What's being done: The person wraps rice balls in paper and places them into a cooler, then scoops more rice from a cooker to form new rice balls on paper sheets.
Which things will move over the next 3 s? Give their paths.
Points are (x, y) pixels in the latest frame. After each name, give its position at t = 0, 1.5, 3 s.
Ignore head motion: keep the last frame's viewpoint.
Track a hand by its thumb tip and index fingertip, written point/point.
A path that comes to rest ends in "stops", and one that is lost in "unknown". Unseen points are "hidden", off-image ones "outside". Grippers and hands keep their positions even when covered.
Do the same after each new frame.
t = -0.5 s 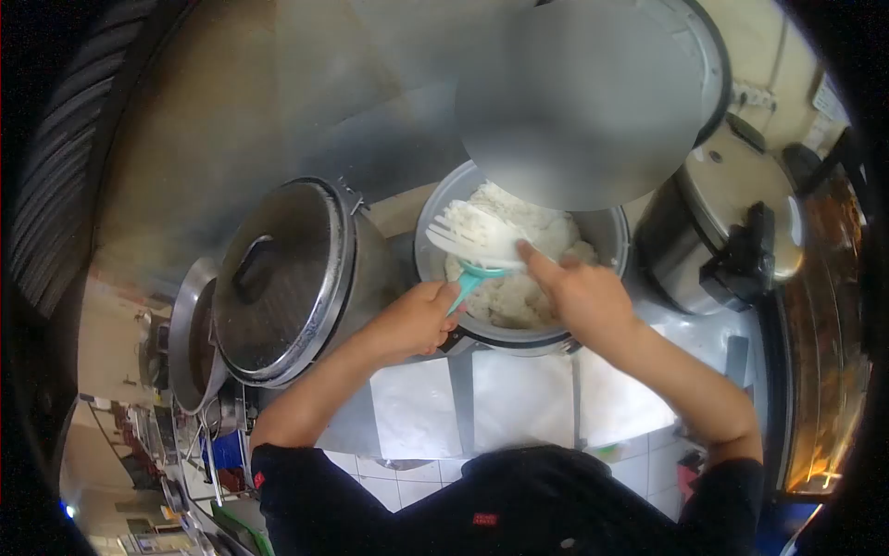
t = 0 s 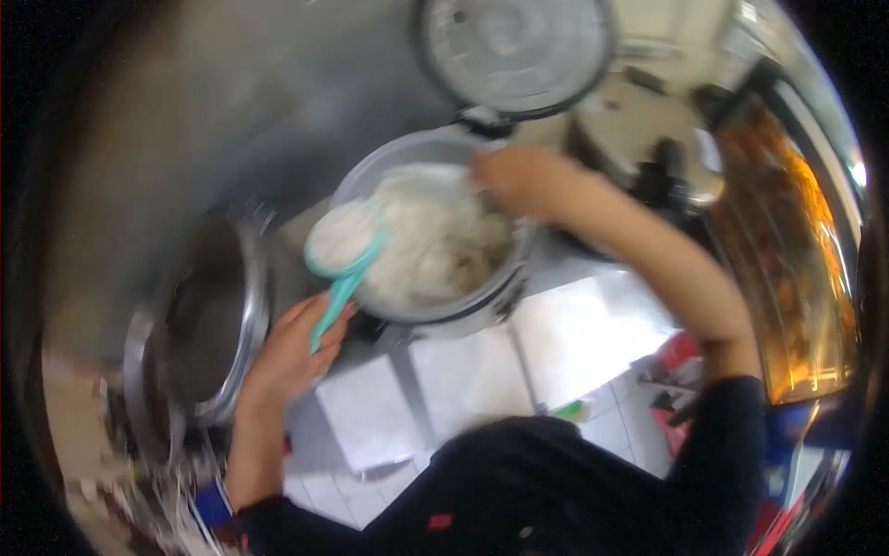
teal plastic rice scoop: (347, 264) (335, 441) (481, 243)
white slotted spatula: (442, 178) (465, 215) (555, 210)
molded rice ball: (343, 234) (368, 419) (368, 419)
left hand: (328, 292)/(349, 313) (357, 462)/(333, 456) (448, 248)/(438, 257)
right hand: (484, 185)/(483, 175) (509, 242)/(513, 237) (556, 252)/(549, 241)

